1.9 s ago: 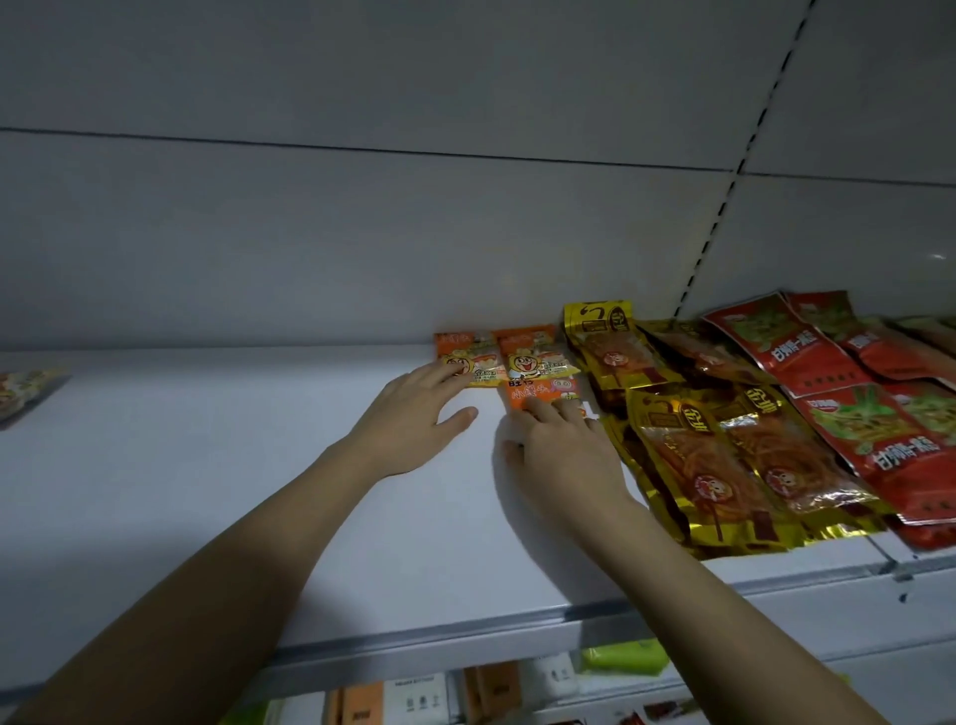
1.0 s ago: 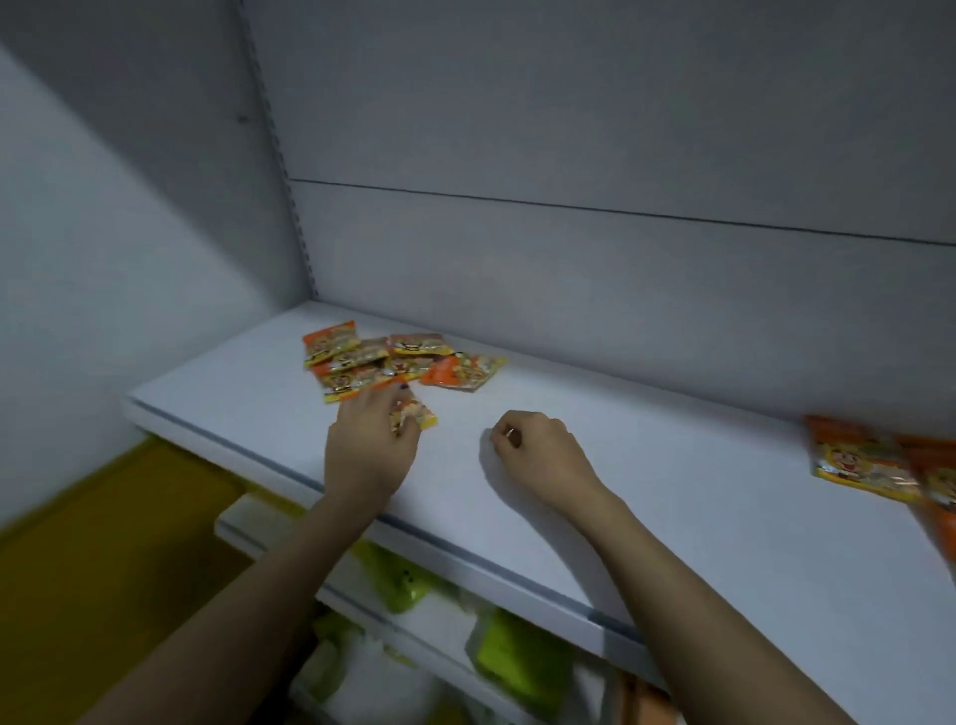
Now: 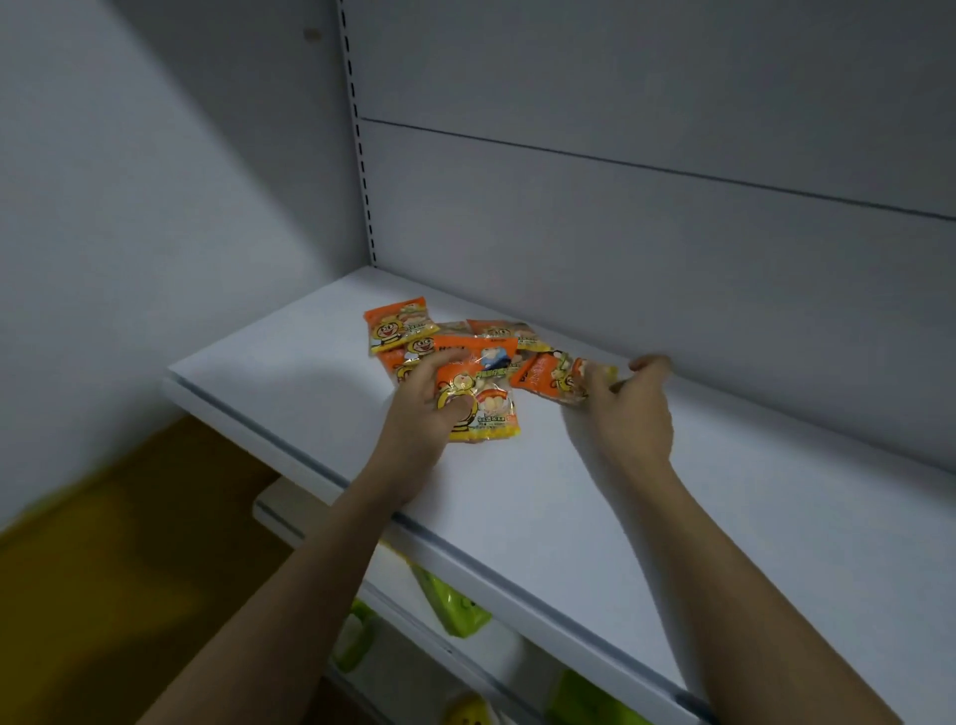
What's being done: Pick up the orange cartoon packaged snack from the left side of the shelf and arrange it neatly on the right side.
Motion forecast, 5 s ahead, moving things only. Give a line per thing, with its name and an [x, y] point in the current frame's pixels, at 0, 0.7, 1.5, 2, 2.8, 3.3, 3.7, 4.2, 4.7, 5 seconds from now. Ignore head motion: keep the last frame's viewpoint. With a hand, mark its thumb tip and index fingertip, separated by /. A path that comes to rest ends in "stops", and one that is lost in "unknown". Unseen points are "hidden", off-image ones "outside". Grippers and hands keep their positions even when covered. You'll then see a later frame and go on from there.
orange cartoon snack packet: [476, 387] [455, 364] [402, 331] [367, 332] [601, 373] outside outside outside outside outside
orange cartoon snack packet: [560, 375] [495, 380] [449, 372] [436, 365] [616, 387] [932, 499] [943, 551] [941, 545] outside outside
orange cartoon snack packet: [508, 333] [508, 333] [508, 333] [496, 317] [648, 438] outside outside outside outside outside
left hand: [473, 400]/[469, 353] [480, 370]/[487, 386] [430, 366]/[416, 329] [407, 360]/[423, 356] [651, 407]/[649, 402] outside outside outside outside outside
right hand: [595, 366]/[628, 366] [512, 410]/[517, 389] [531, 354]/[527, 373] [505, 334]/[515, 322] [683, 446]/[697, 429] outside outside outside outside outside

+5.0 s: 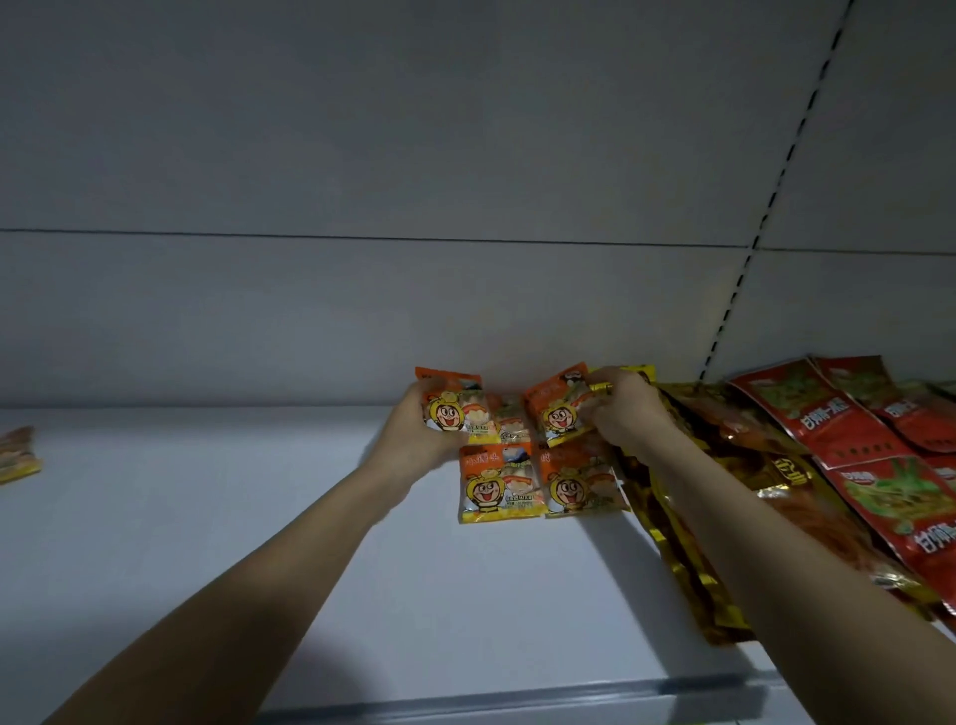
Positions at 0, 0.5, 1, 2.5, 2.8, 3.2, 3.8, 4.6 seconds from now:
orange cartoon snack packet: [456, 405] [494, 414] [501, 411] hidden hidden hidden hidden hidden
orange cartoon snack packet: [15, 454] [15, 454] [15, 454] [15, 454] [15, 454] [15, 454] [15, 454] outside
left hand: [482, 440]/[455, 388] [488, 426]/[488, 389] [504, 417]/[516, 396] outside outside outside outside outside
right hand: [584, 403]/[588, 375] [550, 417]/[544, 402] [549, 423]/[546, 400] outside outside outside outside outside/[5, 430]

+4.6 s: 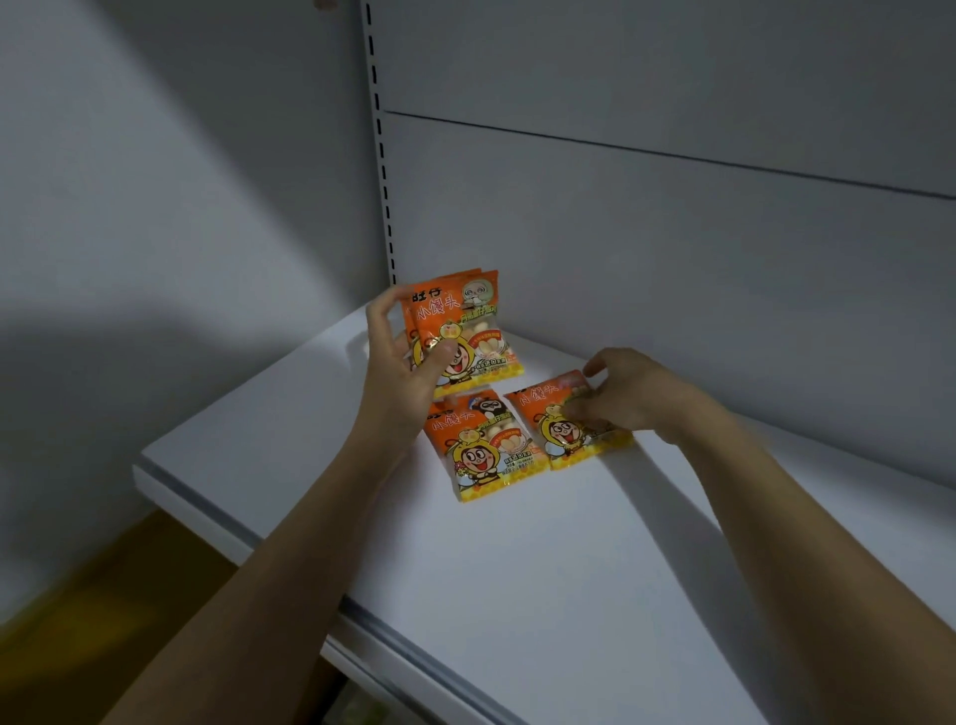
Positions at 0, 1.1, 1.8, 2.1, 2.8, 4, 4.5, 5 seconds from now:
orange cartoon snack packet: [445, 329] [376, 290] [658, 329] outside outside outside outside outside
orange cartoon snack packet: [463, 333] [424, 314] [732, 378] outside outside outside outside outside
orange cartoon snack packet: [568, 417] [448, 311] [779, 393] outside outside outside outside outside
orange cartoon snack packet: [485, 444] [485, 444] [878, 465] outside outside outside stops
left hand: [451, 335]/[420, 294] [428, 321]/[402, 294] [718, 384]/[707, 342] outside outside outside outside outside
right hand: [561, 408]/[578, 382] [490, 391]/[538, 367] [902, 467]/[917, 456] outside outside outside unknown

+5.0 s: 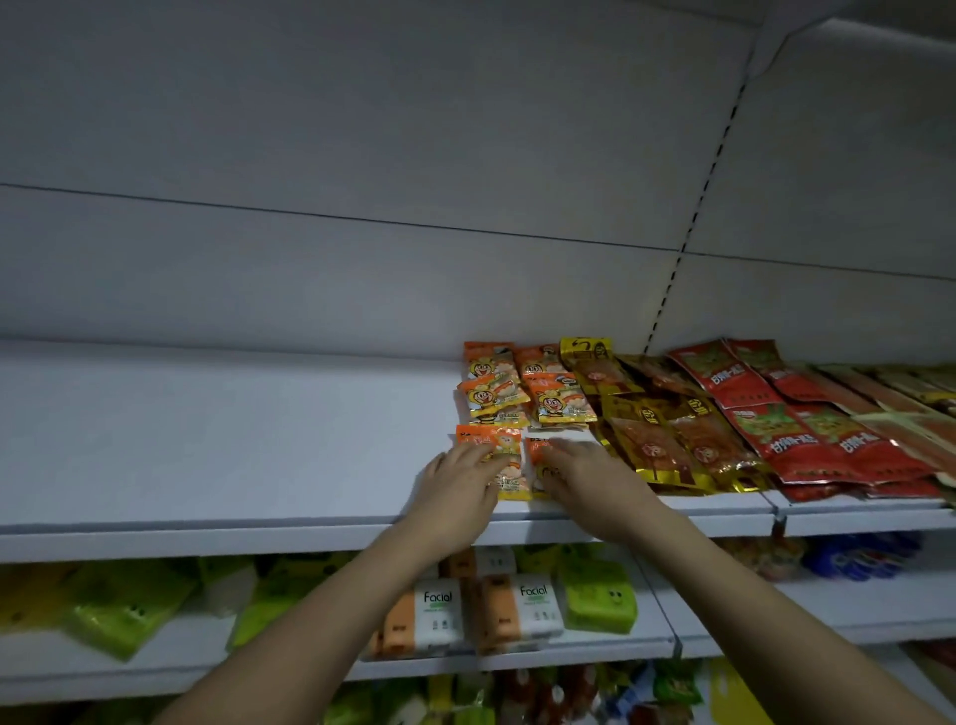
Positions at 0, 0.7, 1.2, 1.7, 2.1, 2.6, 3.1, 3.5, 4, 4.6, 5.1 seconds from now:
orange cartoon snack packet: [491, 460] [506, 468] [506, 468] [506, 468] [506, 468] [506, 468] [514, 452] [507, 447] stops
orange cartoon snack packet: [556, 460] [574, 468] [574, 468] [574, 468] [574, 468] [574, 468] [564, 455] [577, 454] stops
left hand: [500, 476]/[512, 443] [512, 401]/[519, 380] [501, 361]/[508, 359] [516, 358]/[520, 345] [514, 421]/[524, 380] [529, 424]/[534, 398] [515, 485]/[527, 446] [563, 422]/[565, 397] [629, 368]/[631, 361] [627, 400]/[620, 376] [636, 383]/[625, 361]
right hand: [543, 472]/[540, 451] [560, 400]/[545, 392] [538, 355]/[521, 344] [536, 355]/[528, 332] [548, 428]/[528, 379] [550, 423]/[534, 382] [565, 488]/[538, 432] [570, 430]/[557, 398] [667, 365]/[665, 364] [651, 401]/[627, 369] [653, 383]/[638, 361]

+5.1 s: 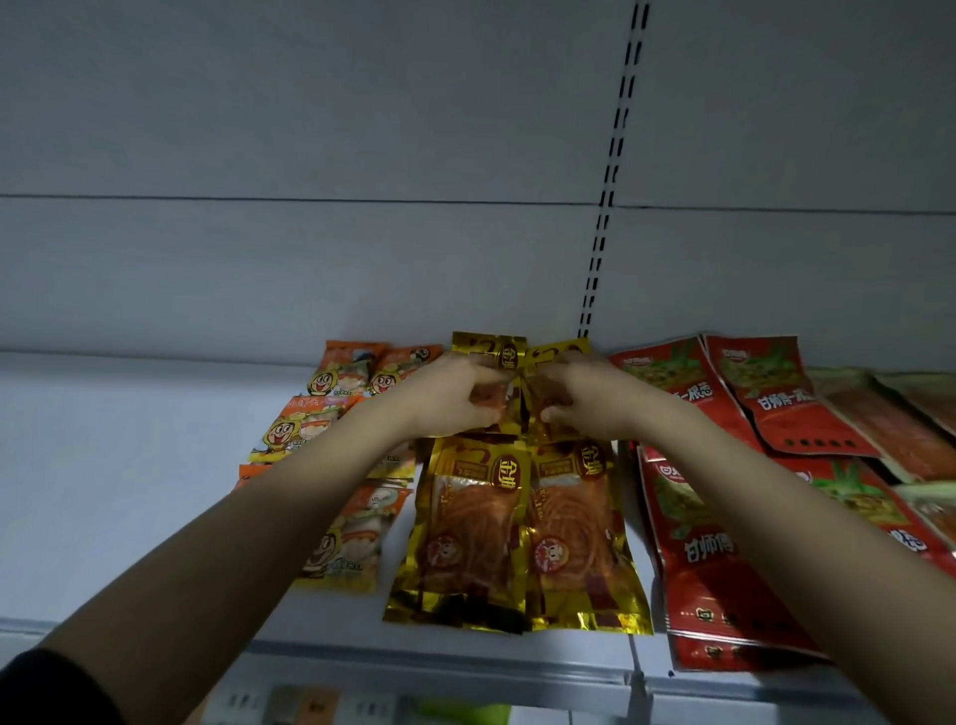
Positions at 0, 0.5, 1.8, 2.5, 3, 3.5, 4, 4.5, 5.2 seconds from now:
gold foil snack pouch: [468, 531] [459, 529] [474, 523] [441, 499] stops
gold foil snack pouch: [580, 534] [577, 536] [572, 533] [607, 541] stops
red snack bag: [680, 381] [680, 381] [680, 381] [680, 398] [657, 385] [656, 386] [657, 389] [658, 388] [671, 387]
red snack bag: [781, 395] [781, 395] [781, 395] [763, 388] [729, 382] [734, 382] [737, 384] [734, 387] [755, 385]
left hand: [504, 415]/[511, 377] [492, 519]/[509, 477] [472, 615]/[518, 519] [671, 435]/[676, 410] [716, 422]/[719, 393] [706, 439]/[721, 390] [700, 451]/[726, 388] [695, 445]/[730, 383] [732, 415]/[722, 393]
right hand: [538, 415]/[534, 377] [561, 538]/[541, 486] [568, 608]/[529, 491] [783, 434]/[757, 412] [770, 432]/[738, 389] [781, 444]/[738, 387] [785, 463]/[732, 394] [781, 465]/[732, 380] [789, 421]/[758, 403]

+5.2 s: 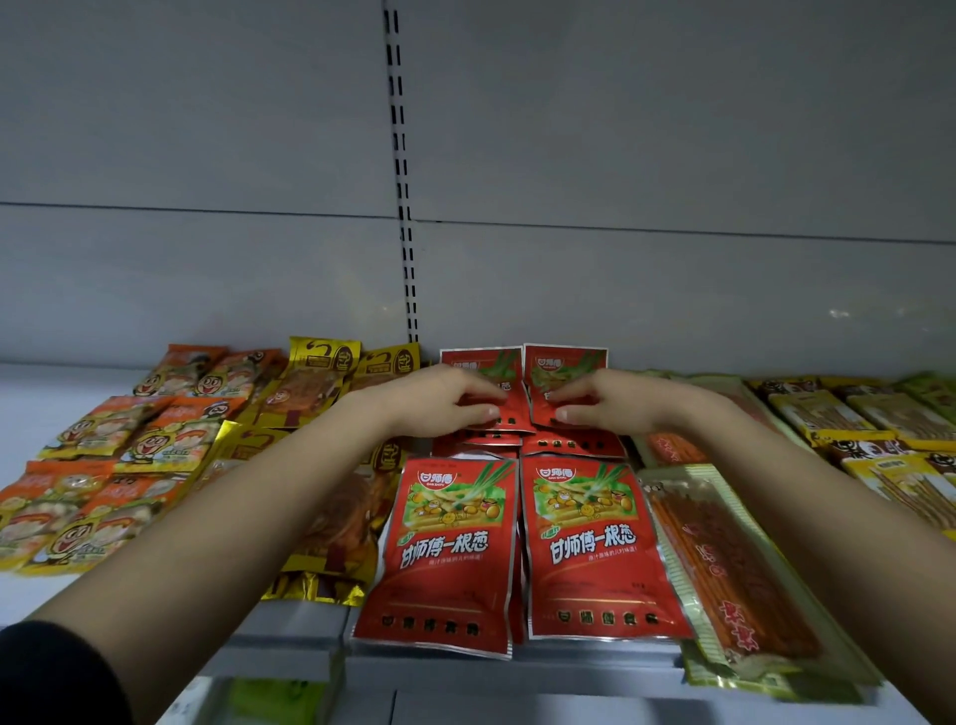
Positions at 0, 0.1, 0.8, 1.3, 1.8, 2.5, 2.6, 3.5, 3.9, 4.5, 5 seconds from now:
red snack bag: [445, 552] [445, 552] [447, 538] [454, 525] stops
red snack bag: [595, 546] [595, 546] [579, 541] [577, 538] [587, 531] stops
pale green spicy stick pack: [727, 568] [727, 568] [727, 568] [727, 568] [727, 568] [727, 568] [727, 568] [754, 582] [751, 576] [761, 576] [783, 607]
pale green spicy stick pack: [840, 557] [840, 557] [840, 557] [840, 557] [840, 557] [840, 557] [840, 557] [853, 571] [862, 573] [852, 564] [896, 588]
left hand: [500, 409]/[508, 390] [500, 416]/[509, 398] [494, 635]/[520, 514] [479, 618]/[521, 530] [646, 504]/[637, 449] [715, 443]/[686, 438] [733, 445]/[706, 426] [828, 597]/[783, 541] [783, 693]/[804, 576] [806, 688]/[802, 558] outside/[871, 482]
right hand: [551, 414]/[543, 400] [551, 409]/[543, 393] [553, 635]/[530, 508] [570, 646]/[529, 509] [670, 510]/[657, 447] [745, 444]/[719, 428] [746, 445]/[719, 424] [808, 542]/[779, 496] [899, 705]/[803, 545] [885, 681]/[797, 542] [929, 579]/[874, 496]

